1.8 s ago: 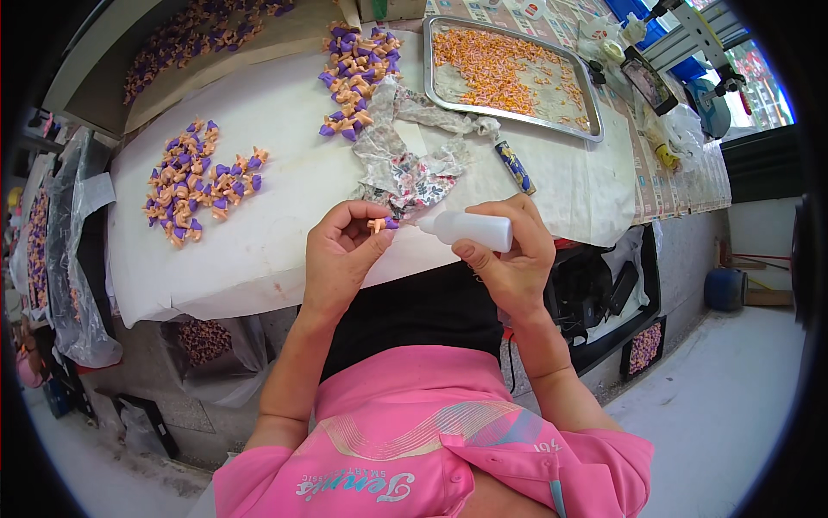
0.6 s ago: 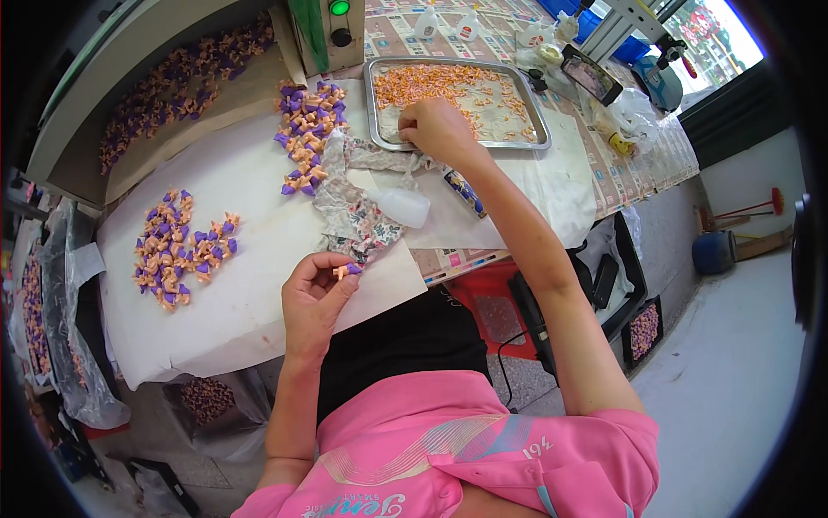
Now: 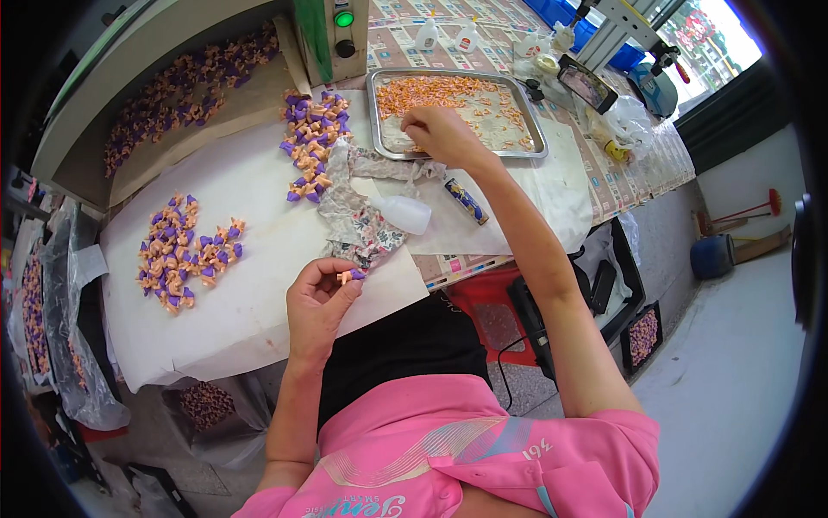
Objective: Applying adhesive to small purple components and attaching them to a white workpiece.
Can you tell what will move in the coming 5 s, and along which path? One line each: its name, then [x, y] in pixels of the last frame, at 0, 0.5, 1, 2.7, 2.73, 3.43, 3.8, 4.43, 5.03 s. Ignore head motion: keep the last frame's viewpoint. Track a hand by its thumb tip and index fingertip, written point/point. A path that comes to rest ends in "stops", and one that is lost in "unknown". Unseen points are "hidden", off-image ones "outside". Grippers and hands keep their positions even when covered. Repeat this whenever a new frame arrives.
white plastic glue bottle: [405, 214] [405, 214] [405, 214] [405, 214] [405, 214] [405, 214] [400, 212] [403, 216] [431, 258]
purple and peach figurine: [351, 276] [358, 271] [362, 279] [374, 293] [374, 293] [368, 297] [265, 260] [240, 260] [240, 260]
purple and peach figurine: [296, 193] [296, 193] [296, 193] [296, 193] [296, 193] [296, 193] [296, 193] [287, 197] [346, 263]
tiny orange plastic part: hidden [363, 271] [357, 276] [372, 288] [372, 288] hidden hidden hidden hidden
left hand: [358, 283]/[352, 266] [357, 273]/[349, 259] [358, 281]/[352, 266] [369, 290]/[367, 280] [369, 291]/[367, 280] [361, 299]/[360, 285] [278, 267]/[277, 258] [290, 200]/[283, 185] [343, 267]/[335, 251]
right hand: [412, 130]/[408, 130] [369, 268]/[367, 265] [360, 276]/[363, 270] [374, 287]/[380, 282] [374, 288]/[379, 282] [372, 295]/[370, 286] [404, 232]/[407, 216] [384, 227]/[390, 202] [388, 271]/[401, 245]

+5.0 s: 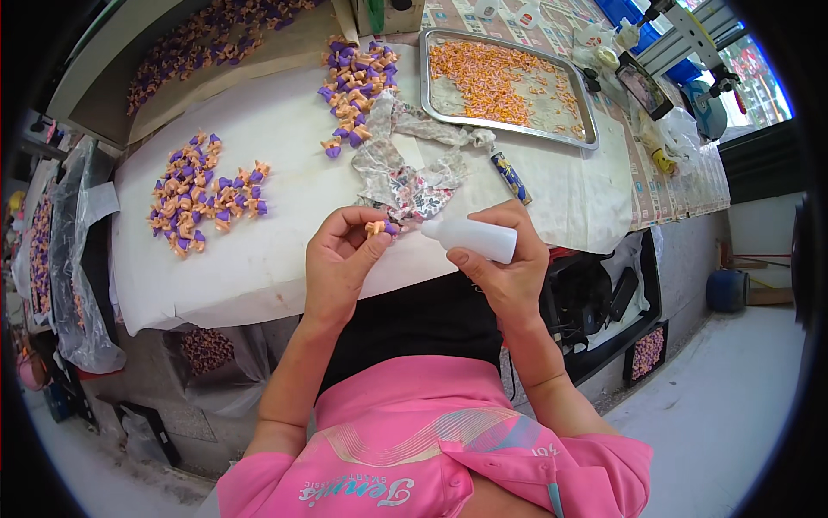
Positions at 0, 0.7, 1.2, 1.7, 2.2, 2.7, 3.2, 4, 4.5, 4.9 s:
white plastic glue bottle: [475, 238] [463, 247] [469, 247] [456, 196] [449, 183] stops
purple and peach figurine: [382, 228] [385, 236] [393, 241] [408, 240] [429, 232] [426, 235] [402, 236] [407, 260] [420, 264] [411, 267]
left hand: [388, 235]/[380, 215] [391, 244]/[385, 226] [398, 248]/[392, 230] [411, 248]/[405, 228] [433, 240]/[426, 219] [431, 245]/[423, 223] [409, 244]/[401, 224] [412, 267]/[406, 248] [419, 272]/[420, 257] [407, 274]/[410, 265]
right hand: [449, 251]/[469, 220] [438, 267]/[459, 233] [450, 268]/[471, 236] [473, 204]/[481, 186] [510, 125]/[507, 113] [499, 77]/[499, 71] [496, 115]/[493, 110] [427, 263]/[435, 252] [433, 262]/[454, 256] [421, 270]/[445, 264]

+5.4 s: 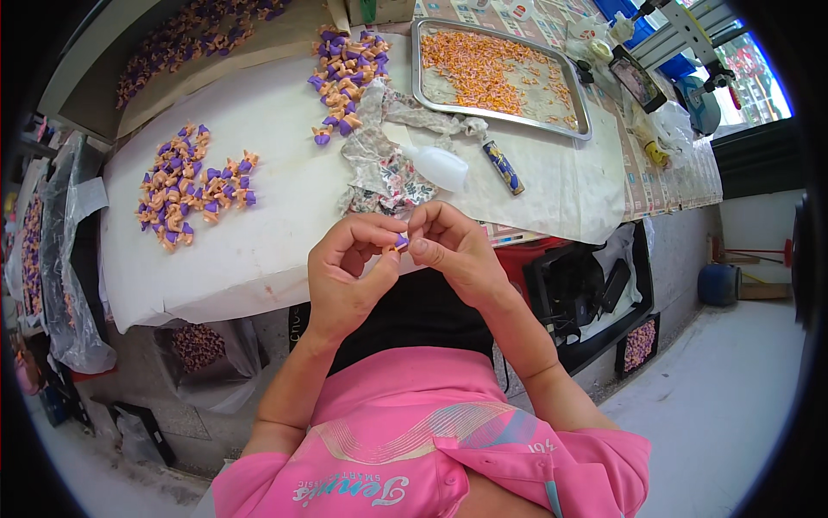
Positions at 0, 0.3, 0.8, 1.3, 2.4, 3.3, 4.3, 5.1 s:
white plastic glue bottle: [440, 166] [440, 166] [438, 167] [440, 168] [466, 226] [463, 228] [442, 171] [442, 171]
purple and peach figurine: [396, 245] [397, 248] [268, 199] hidden [265, 172] stops
purple and peach figurine: [321, 135] [321, 135] [321, 135] [322, 135] [378, 218] stops
left hand: [396, 254]/[393, 239] [398, 257]/[396, 244] [277, 202]/[277, 191] [317, 125]/[313, 103] [387, 221]/[383, 209] [390, 223]/[384, 212] [410, 220]/[402, 207] [377, 221]/[373, 207]
right hand: [412, 245]/[412, 228] [412, 247]/[409, 229] [469, 173]/[474, 154] [442, 173]/[457, 143] [459, 243]/[476, 210] [456, 244]/[474, 212] [490, 124]/[488, 111] [456, 94]/[457, 89]

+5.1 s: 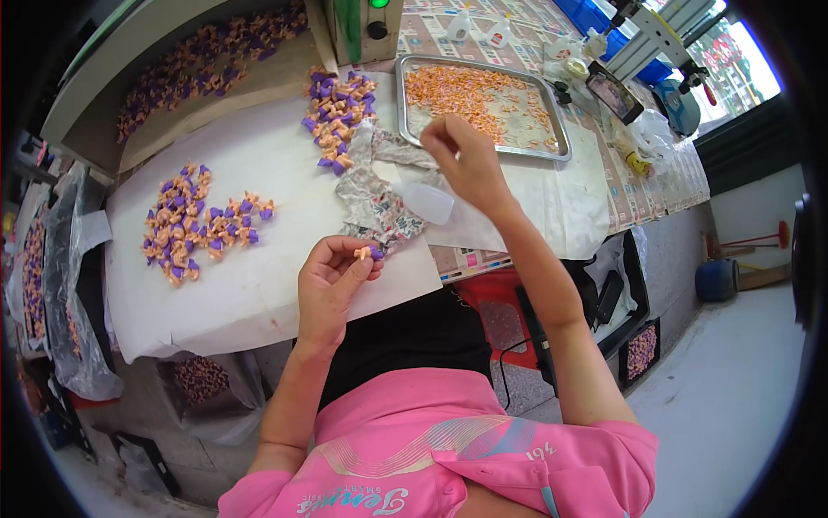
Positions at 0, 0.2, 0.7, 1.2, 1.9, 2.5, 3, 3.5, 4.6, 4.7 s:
purple and peach figurine: [369, 254] [373, 257] [391, 276] [390, 284] [393, 288] [397, 295] [396, 288] [404, 288] [263, 244] [262, 241]
tiny orange plastic part: hidden hidden [399, 279] [395, 288] [399, 290] [400, 299] [403, 289] hidden hidden hidden
left hand: [370, 257]/[366, 246] [373, 261]/[369, 250] [394, 281]/[391, 268] [390, 287]/[390, 275] [396, 296]/[396, 282] [397, 300]/[398, 291] [394, 289]/[395, 280] [399, 287]/[402, 277] [270, 245]/[266, 233] [266, 243]/[262, 231]
right hand: [428, 145]/[430, 140] [399, 246]/[396, 236] [408, 280]/[410, 268] [405, 290]/[410, 281] [406, 292]/[417, 286] [407, 299]/[420, 287] [411, 295]/[416, 283] [418, 286]/[414, 282] [430, 226]/[431, 209] [429, 223]/[431, 204]

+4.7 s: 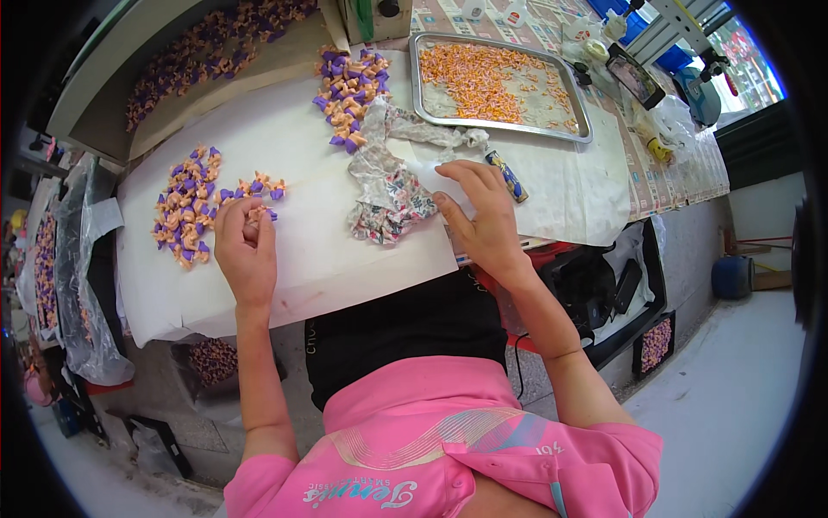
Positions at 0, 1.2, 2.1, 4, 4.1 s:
white plastic glue bottle: [441, 181] [514, 185] [485, 237] [452, 178] [452, 177]
purple and peach figurine: [264, 215] hidden [281, 211] stops
purple and peach figurine: [354, 144] hidden [404, 233] [405, 243] [405, 245]
left hand: [268, 216]/[263, 204] [405, 126]/[411, 109] [410, 231]/[404, 217] [423, 238]/[414, 222] [423, 237]/[414, 221]
right hand: [445, 195]/[447, 174] [529, 193]/[540, 172] [468, 246]/[485, 217] [474, 165]/[477, 150] [476, 159]/[477, 144]

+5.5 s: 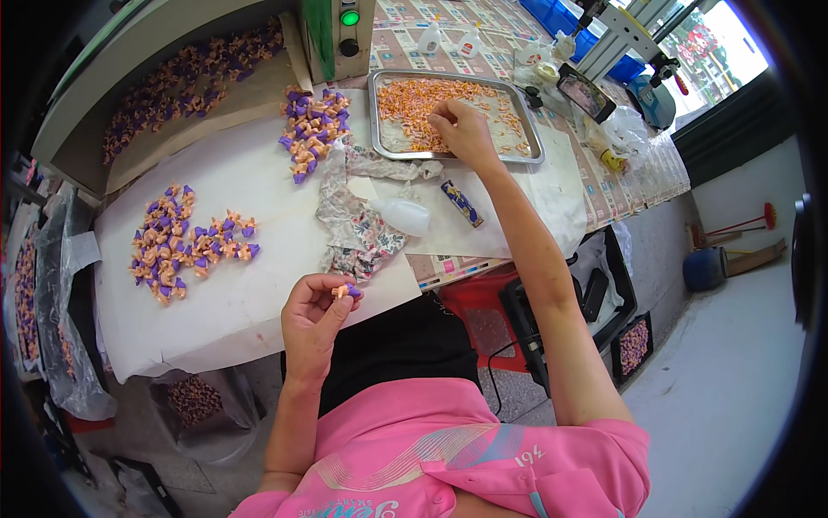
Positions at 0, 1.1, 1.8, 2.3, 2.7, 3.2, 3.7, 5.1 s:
purple and peach figurine: hidden [338, 293] [350, 302] [357, 306] [361, 309] [364, 317] [358, 310] hidden
tiny orange plastic part: hidden [347, 301] [355, 305] [361, 309] [364, 312] [367, 318] [363, 313] hidden
right hand: [430, 118]/[436, 117] [353, 300]/[348, 287] [362, 301]/[372, 290] [370, 309]/[386, 306] [372, 312]/[393, 308] [374, 319]/[396, 313] [370, 311]/[371, 298] [412, 237]/[419, 210]

